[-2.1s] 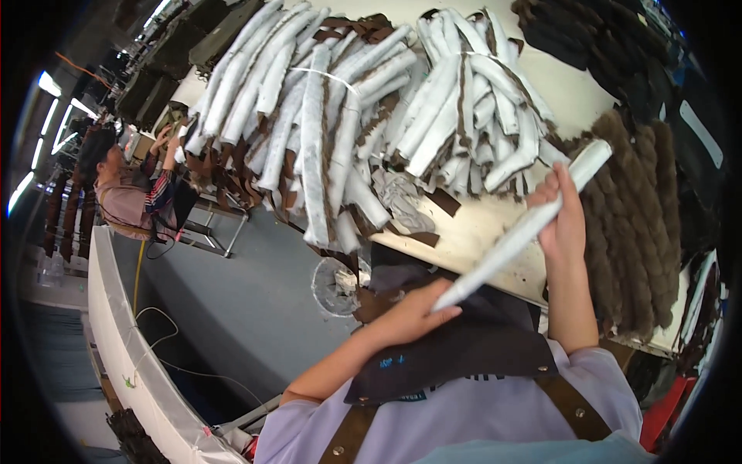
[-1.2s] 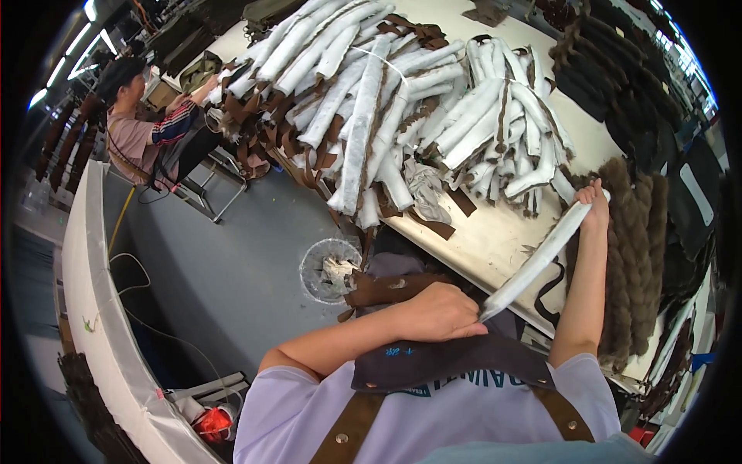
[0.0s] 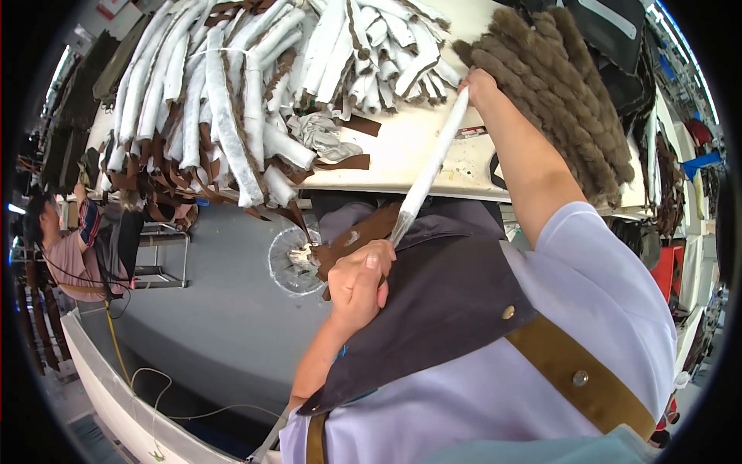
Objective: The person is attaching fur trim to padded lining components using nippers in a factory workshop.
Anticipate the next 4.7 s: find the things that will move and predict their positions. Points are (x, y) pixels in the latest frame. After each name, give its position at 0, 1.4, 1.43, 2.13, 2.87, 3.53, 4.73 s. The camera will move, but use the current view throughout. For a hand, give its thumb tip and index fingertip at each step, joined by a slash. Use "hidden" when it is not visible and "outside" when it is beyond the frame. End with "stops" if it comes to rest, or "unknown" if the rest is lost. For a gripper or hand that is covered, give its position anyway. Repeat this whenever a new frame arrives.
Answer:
fur trim tube with white padded lining: (435, 160) (431, 157) (430, 161) (478, 103) (433, 172) (492, 71) (412, 215)
brown fabric ribbon: (397, 233) (402, 255) (404, 259) (445, 183) (368, 234) (456, 126) hidden
left hand: (371, 251)/(378, 286) (403, 270)/(384, 287) (405, 267)/(386, 283) (434, 211)/(417, 232) (287, 242)/(293, 169) (446, 148)/(448, 176) (380, 258)/(375, 233)
right hand: (474, 66)/(471, 72) (467, 55)/(457, 67) (468, 55)/(457, 67) (490, 48)/(489, 56) (472, 57)/(474, 79) (454, 48)/(451, 58) (460, 158)/(424, 179)

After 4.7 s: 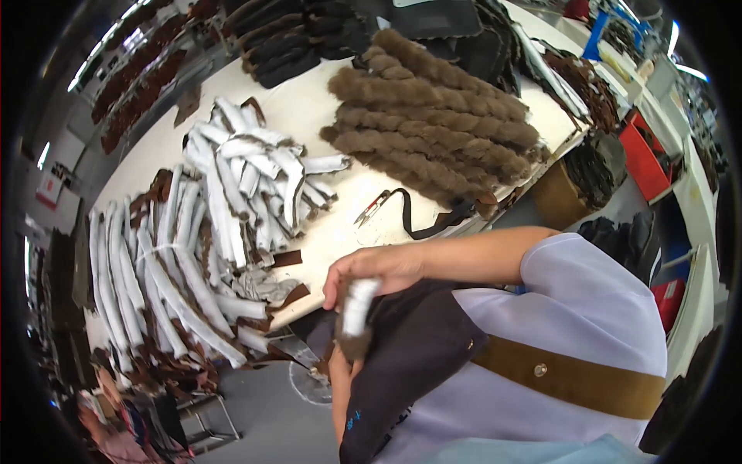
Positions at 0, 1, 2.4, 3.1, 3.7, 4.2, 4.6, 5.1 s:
fur trim tube with white padded lining: (357, 311) (366, 298) (354, 262) (356, 279) (312, 259) (312, 260) (307, 254) (309, 254)
red-handled metal thread nippers: (372, 209) (372, 209) (372, 209) (372, 209) (366, 206) (336, 274) (331, 262) (329, 262)
brown fabric ribbon: hidden (284, 279) hidden hidden hidden hidden hidden (307, 268)
left hand: (364, 349)/(349, 332) (270, 298)/(271, 296) (288, 273)/(319, 272) (302, 264)/(337, 274) (292, 270)/(308, 253) (294, 273)/(298, 257) (292, 268)/(308, 252) (295, 269)/(313, 257)
right hand: (344, 264)/(333, 293) (434, 278)/(445, 286) (391, 249)/(366, 244) (371, 296)/(371, 311) (375, 212)/(368, 207) (344, 258)/(349, 286) (332, 242)/(352, 286) (331, 241)/(354, 281)

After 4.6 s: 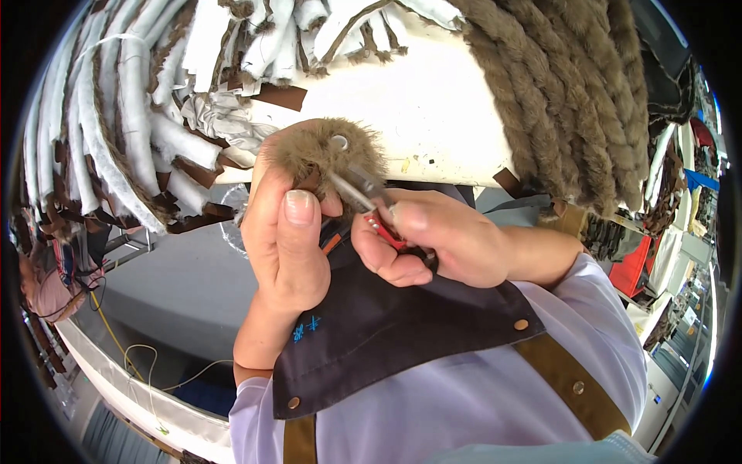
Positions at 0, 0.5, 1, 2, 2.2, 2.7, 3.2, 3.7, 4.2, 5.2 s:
fur trim tube with white padded lining: (330, 157) (333, 157) (346, 167) (388, 220) (384, 213) (361, 188) (331, 176) (342, 167) (365, 180) (297, 186)
red-handled metal thread nippers: (373, 209) (368, 205) (358, 201) (444, 129) (453, 141) (432, 119) (368, 216) (361, 201) (452, 135) (417, 90)
brown fabric ribbon: hidden (316, 184) (322, 188) (335, 196) (339, 207) (352, 237) (336, 232) (356, 227) (347, 224) hidden
left hand: (287, 191)/(329, 138) (293, 193)/(334, 155) (319, 196)/(344, 178) (335, 196)/(312, 178) (376, 207)/(333, 175) (314, 212)/(369, 178) (300, 234)/(344, 169) (332, 221)/(360, 161) (295, 195)/(370, 167) (175, 178)/(208, 137)
right hand: (404, 182)/(381, 260) (399, 170)/(390, 255) (394, 198)/(390, 251) (370, 193)/(428, 175) (370, 191)/(429, 179) (403, 167)/(411, 174) (398, 210)/(412, 268) (392, 202)/(401, 244) (456, 194)/(435, 178) (380, 119)/(391, 65)

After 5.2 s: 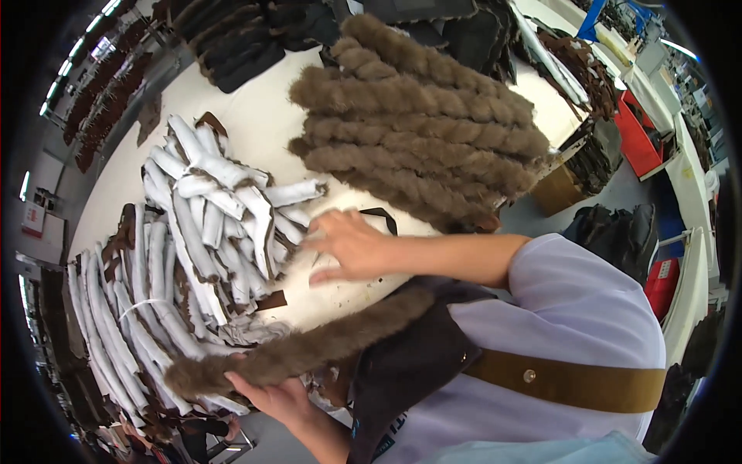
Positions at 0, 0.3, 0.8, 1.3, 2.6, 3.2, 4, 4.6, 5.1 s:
fur trim tube with white padded lining: (304, 348) (321, 289) (448, 167) hidden hidden hidden hidden hidden hidden
red-handled metal thread nippers: (336, 245) (333, 240) (333, 240) (333, 240) (333, 240) (333, 240) (333, 240) (333, 240) (329, 259)
brown fabric ribbon: hidden hidden (303, 361) (358, 373) hidden hidden hidden hidden hidden
fur trim tube with white padded lining: hidden hidden hidden hidden (110, 318) (96, 331) (317, 311) (306, 355) (214, 324)
left hand: (233, 372)/(240, 346) (251, 350)/(263, 330) (325, 360)/(287, 337) (345, 411)/(336, 407) (130, 333)/(118, 338) (117, 353)/(104, 358) (289, 386)/(274, 372) (279, 359)/(287, 332) (283, 308)/(269, 306)
right hand: (317, 287)/(303, 250) (387, 274)/(338, 246) (416, 122)/(406, 113) (380, 329)/(382, 322) (343, 297)/(334, 305) (344, 302)/(335, 310) (327, 293)/(327, 280) (349, 340)/(336, 328) (344, 254)/(338, 251)

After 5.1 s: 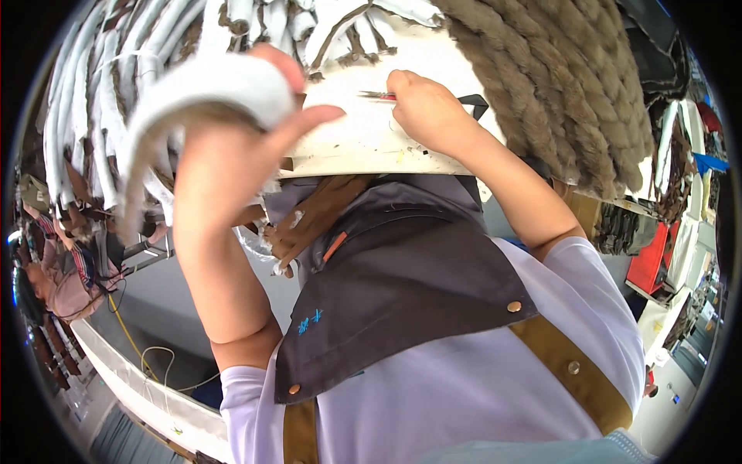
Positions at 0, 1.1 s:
red-handled metal thread nippers: (380, 96) (322, 213)
fur trim tube with white padded lining: (199, 87) (165, 199)
left hand: (314, 109)/(296, 97) (156, 189)/(193, 166)
right hand: (403, 102)/(398, 95) (333, 232)/(339, 215)

